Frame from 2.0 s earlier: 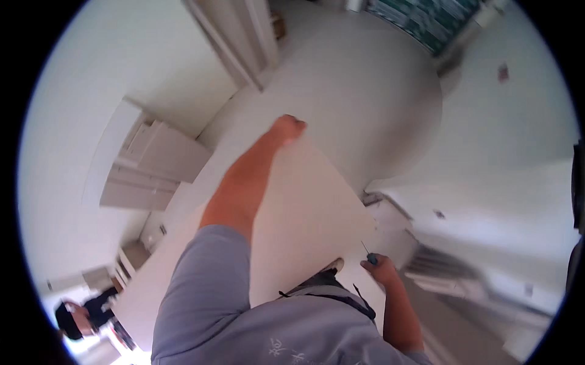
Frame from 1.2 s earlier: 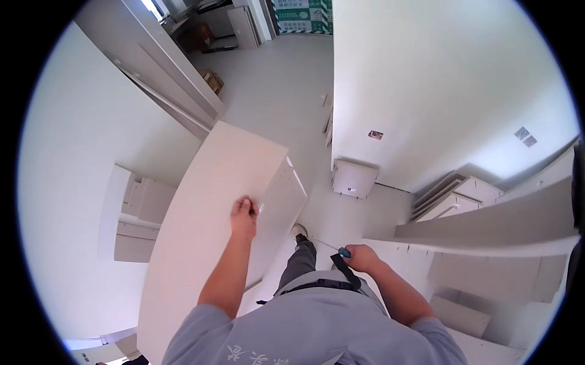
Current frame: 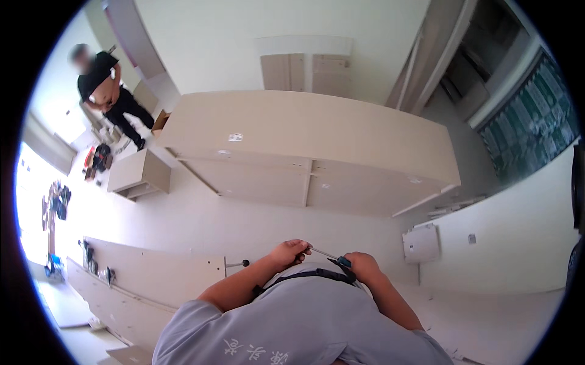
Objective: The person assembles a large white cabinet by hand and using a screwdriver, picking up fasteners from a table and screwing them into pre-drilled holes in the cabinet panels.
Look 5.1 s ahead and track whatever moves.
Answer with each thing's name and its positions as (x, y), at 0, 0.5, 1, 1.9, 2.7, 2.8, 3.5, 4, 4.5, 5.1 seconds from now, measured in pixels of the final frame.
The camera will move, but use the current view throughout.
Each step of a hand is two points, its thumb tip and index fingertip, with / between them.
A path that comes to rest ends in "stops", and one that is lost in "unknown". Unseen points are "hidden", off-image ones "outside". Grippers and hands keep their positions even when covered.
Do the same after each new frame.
teal-handled screwdriver: (342, 261) (349, 258) (389, 236) (432, 211) (433, 210) (435, 210) (430, 212) (418, 225) (384, 234) (351, 232)
small metal cam lock: (310, 247) (320, 248) (379, 215) (437, 186) (435, 187) (435, 188) hidden hidden hidden hidden
left hand: (306, 244)/(311, 248) (317, 246)/(318, 244) (379, 212)/(378, 213) (356, 153)/(351, 152) (353, 155)/(349, 155) (353, 156)/(350, 157) (354, 163)/(353, 163) (367, 162)/(365, 161) (315, 221)/(317, 220) (314, 220)/(316, 223)
right hand: (345, 265)/(348, 264) (354, 261)/(353, 257) (389, 245)/(392, 236) (428, 219)/(432, 217) (429, 219)/(434, 215) (431, 219)/(436, 214) (426, 218)/(430, 217) (408, 229)/(410, 230) (382, 244)/(385, 240) (354, 236)/(357, 234)

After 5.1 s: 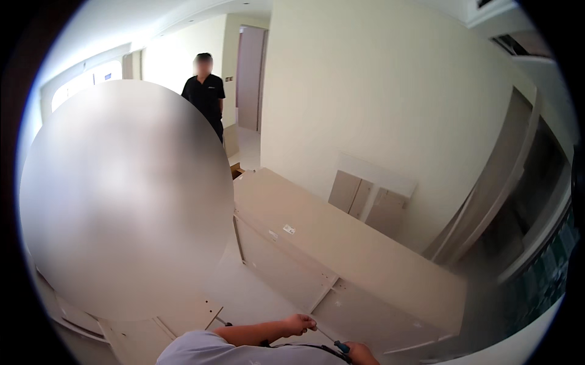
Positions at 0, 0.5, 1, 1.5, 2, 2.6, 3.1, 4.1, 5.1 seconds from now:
teal-handled screwdriver: (340, 346) (339, 341) (362, 338) (401, 359) (413, 355) (410, 356) (422, 354) (418, 353) (394, 359)
small metal cam lock: (316, 328) (315, 322) (356, 319) (398, 329) (424, 333) (421, 335) hidden hidden hidden
left hand: (315, 322)/(315, 326) (314, 318)/(314, 321) (357, 316)/(357, 315) (349, 292)/(357, 271) (343, 292)/(355, 268) (346, 291)/(356, 268) (346, 292)/(356, 269) (345, 291)/(356, 270) outside/(256, 360)
right hand: (341, 349)/(344, 349) (338, 345)/(341, 340) (357, 346)/(364, 339) (395, 361)/(402, 358) (409, 357)/(412, 356) (406, 359)/(408, 358) (420, 357)/(423, 357) (412, 359)/(417, 358) (377, 353)/(379, 354)

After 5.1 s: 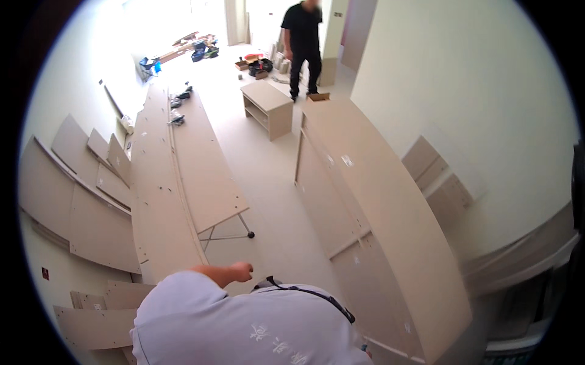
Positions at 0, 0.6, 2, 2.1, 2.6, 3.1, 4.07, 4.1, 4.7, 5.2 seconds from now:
teal-handled screwdriver: (364, 348) (334, 274) (281, 105) (278, 104) (265, 85) (261, 75) (249, 76) (249, 76) (265, 88) (295, 133)
clear plastic bag of metal fasteners: (175, 104) (175, 104) (175, 104) (175, 104) (175, 104) (175, 104) (175, 105) (175, 104) (229, 88) (271, 98)
left hand: (250, 278)/(251, 272) (252, 255)/(256, 252) (230, 137)/(231, 138) (226, 130)/(227, 131) (211, 121)/(213, 123) (187, 111)/(181, 114) (174, 107)/(175, 108) (175, 105)/(175, 106) (227, 88)/(227, 91) (271, 95)/(269, 97)
right hand: (355, 330)/(357, 333) (329, 280)/(333, 275) (278, 109)/(280, 108) (276, 107)/(278, 106) (263, 87)/(265, 87) (259, 77)/(261, 76) (247, 79)/(249, 77) (247, 79)/(250, 78) (260, 89)/(265, 90) (290, 128)/(291, 136)

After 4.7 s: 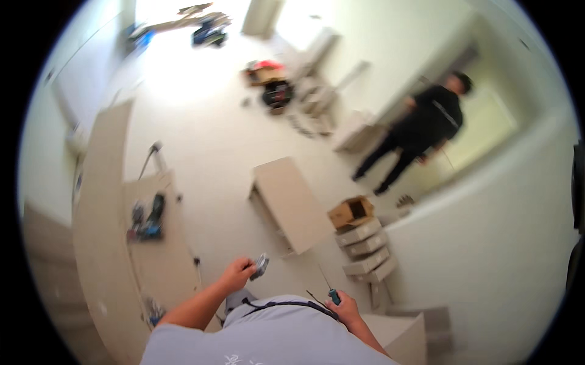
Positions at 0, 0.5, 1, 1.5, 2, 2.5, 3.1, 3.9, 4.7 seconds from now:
teal-handled screwdriver: (334, 295) outside outside outside outside outside outside outside outside
clear plastic bag of metal fasteners: (260, 266) (343, 318) (403, 358) outside outside outside outside outside outside
left hand: (256, 268)/(255, 270) (339, 311)/(336, 313) (400, 351)/(397, 351) outside outside outside outside (390, 363)/(388, 357) (401, 364)/outside
right hand: (327, 302)/(332, 295) outside outside outside outside outside outside outside/(393, 364) outside

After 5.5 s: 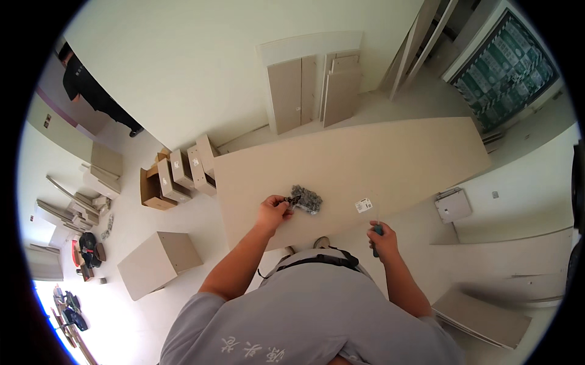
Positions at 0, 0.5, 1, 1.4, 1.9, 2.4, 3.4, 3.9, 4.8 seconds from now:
teal-handled screwdriver: (377, 229) (404, 247) (435, 250) (456, 253) (487, 211) (488, 195) (453, 204) (457, 191) (467, 185)
small metal cam lock: hidden hidden hidden hidden (481, 177) (488, 169) (460, 187) (462, 174) (467, 173)
left hand: (287, 203)/(287, 200) (280, 203)/(285, 197) (317, 182)/(322, 184) (431, 180)/(430, 185) (473, 170)/(472, 177) (480, 167)/(479, 171) (437, 164)/(434, 164) (440, 159)/(436, 161) (444, 162)/(440, 163)
right hand: (369, 233)/(370, 225) (397, 248)/(398, 241) (431, 254)/(432, 248) (454, 255)/(456, 252) (486, 217)/(488, 209) (488, 203)/(489, 194) (450, 207)/(453, 203) (453, 196)/(458, 192) (466, 190)/(468, 186)

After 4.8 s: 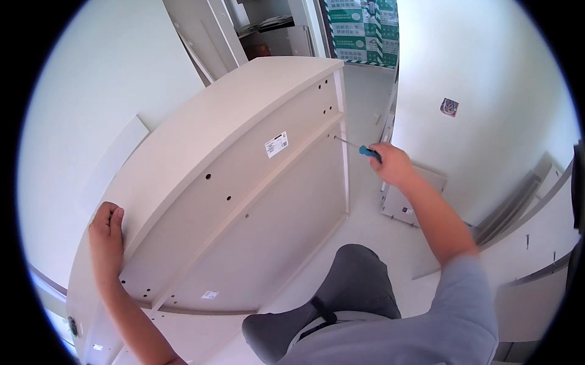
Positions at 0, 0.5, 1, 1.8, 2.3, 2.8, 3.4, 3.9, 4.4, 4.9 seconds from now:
teal-handled screwdriver: (367, 151) (360, 162) (338, 297) (330, 296) (334, 289) (369, 165) (362, 147) (360, 142) (358, 162) (313, 291)
small metal cam lock: hidden hidden hidden (284, 299) (287, 290) (333, 133) (325, 133) (320, 135) stops
left hand: (114, 212)/(114, 220) (107, 214)/(108, 221) (280, 304)/(288, 301) (282, 301)/(285, 297) (285, 297)/(292, 286) (86, 287)/(90, 280) (74, 260)/(75, 260) (70, 265)/(69, 260) unknown
right hand: (372, 162)/(372, 153) (356, 178)/(356, 170) (344, 306)/(338, 291) (339, 306)/(327, 290) (342, 296)/(335, 283) (369, 179)/(372, 165) (376, 159)/(367, 148) (368, 151)/(366, 140) (359, 182)/(359, 173) (323, 303)/(312, 285)

